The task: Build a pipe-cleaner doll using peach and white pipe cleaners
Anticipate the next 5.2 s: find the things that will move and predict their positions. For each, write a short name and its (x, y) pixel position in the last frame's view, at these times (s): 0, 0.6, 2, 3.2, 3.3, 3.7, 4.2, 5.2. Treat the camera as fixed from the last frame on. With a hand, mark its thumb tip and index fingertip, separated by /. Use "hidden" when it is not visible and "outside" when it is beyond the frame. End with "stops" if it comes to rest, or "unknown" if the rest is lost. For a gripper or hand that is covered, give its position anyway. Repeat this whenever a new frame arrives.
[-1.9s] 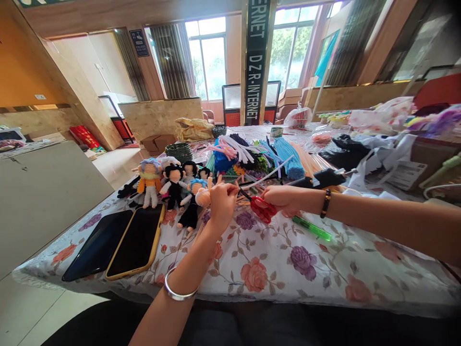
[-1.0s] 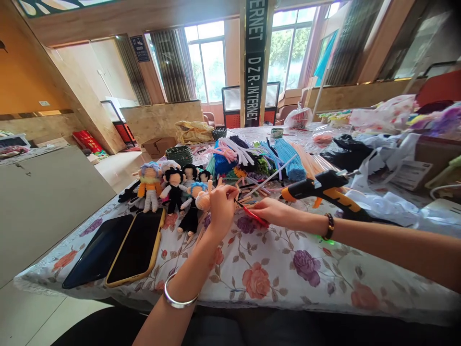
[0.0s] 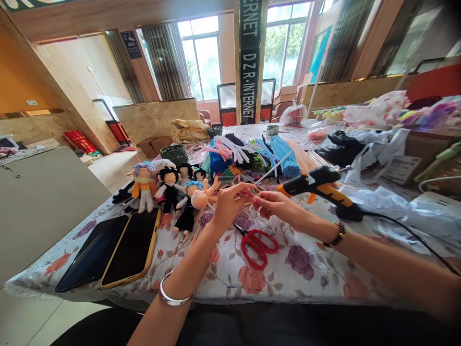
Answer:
short white pipe cleaner piece: (251, 195) (255, 193) (252, 177) (262, 182) stops
left hand: (255, 197)/(257, 188) (254, 186)/(253, 191) (249, 166)/(245, 166) (262, 169)/(260, 169) (262, 169)/(260, 169) (264, 171)/(264, 171) stops
right hand: (252, 198)/(256, 206) (257, 198)/(258, 206) (263, 201)/(260, 204) (264, 198)/(261, 203) (263, 200)/(262, 203) (266, 199)/(271, 202) (265, 200)/(272, 200) (262, 197)/(268, 204)

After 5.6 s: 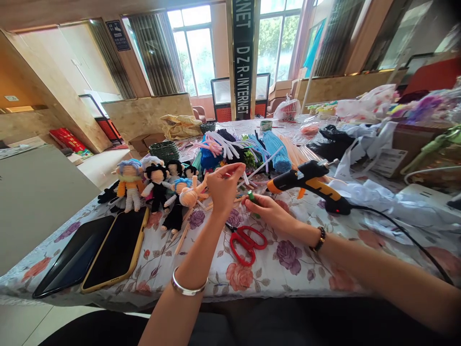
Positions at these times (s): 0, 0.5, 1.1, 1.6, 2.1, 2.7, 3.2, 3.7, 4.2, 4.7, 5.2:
right hand: (244, 200)/(248, 208) (254, 185)/(251, 203) (253, 191)/(250, 196) (252, 192)/(255, 198) (252, 193)/(257, 200) (251, 193)/(256, 200) (252, 193)/(256, 198) (252, 192)/(256, 198) (252, 192)/(257, 198) (248, 192)/(253, 201) (253, 190)/(256, 199)

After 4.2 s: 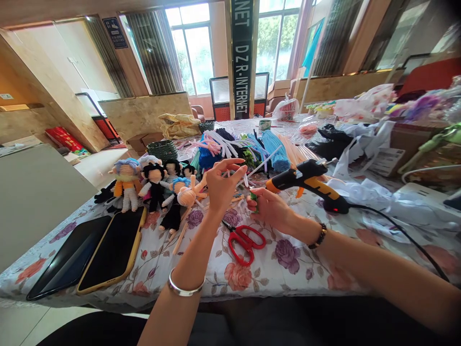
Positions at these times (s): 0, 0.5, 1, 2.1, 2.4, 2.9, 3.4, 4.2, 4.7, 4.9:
right hand: (251, 191)/(256, 198) (247, 191)/(251, 200) (251, 189)/(255, 199) (250, 194)/(255, 200) (250, 196)/(256, 201) (251, 194)/(257, 202) (249, 196)/(255, 201) (248, 192)/(252, 201) (246, 192)/(254, 200) (246, 206)/(256, 199)

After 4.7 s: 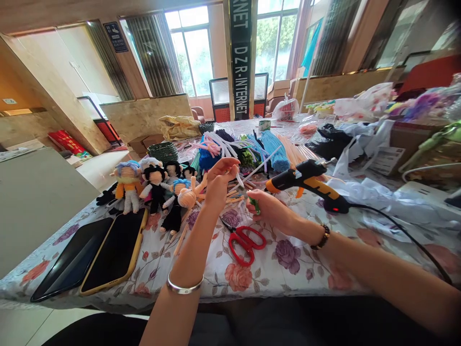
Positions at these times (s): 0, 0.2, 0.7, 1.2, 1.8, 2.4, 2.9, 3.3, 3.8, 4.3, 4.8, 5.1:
red-handled scissors: (241, 240) (241, 240) (241, 240) (241, 240) (241, 240) (241, 240) (241, 240) (239, 243) (249, 198) (256, 200) (257, 196) (256, 202)
green lighter: (254, 205) (255, 203) (270, 213) (289, 226) stops
short white pipe cleaner piece: (240, 180) (239, 179) (234, 180) (248, 181) (253, 178) (252, 180) (248, 177) (234, 173) stops
left hand: (241, 168)/(237, 165) (241, 167)/(237, 164) (233, 171)/(232, 168) (246, 171)/(246, 170) (257, 170)/(255, 178) (256, 172)/(252, 185) (251, 170)/(249, 175) (236, 165)/(232, 170) (228, 162)/(226, 167) (227, 163)/(226, 166) stops
right hand: (246, 192)/(254, 201) (246, 207)/(256, 200) (274, 212)/(276, 207) (252, 188)/(250, 193) (254, 186)/(250, 190) (252, 188)/(250, 192) (255, 183)/(257, 193) (241, 249)/(250, 242) (247, 201)/(250, 206) (244, 203)/(256, 203) (251, 189)/(259, 209) (244, 205)/(254, 206)

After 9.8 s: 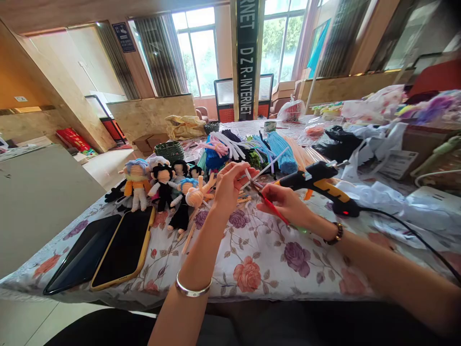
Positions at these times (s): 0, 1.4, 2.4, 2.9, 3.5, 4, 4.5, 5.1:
red-handled scissors: (267, 202) (282, 193) (281, 193) (268, 199) stops
short white pipe cleaner piece: (248, 175) (262, 172) (265, 175) (254, 172) stops
left hand: (248, 164)/(246, 170) (270, 175)/(272, 180) (269, 176)/(269, 176) (256, 163)/(253, 166) stops
right hand: (255, 210)/(265, 203) (266, 190)/(280, 187) (264, 192)/(277, 186) (255, 206)/(268, 201) (258, 204)/(269, 200) (258, 204)/(270, 201) stops

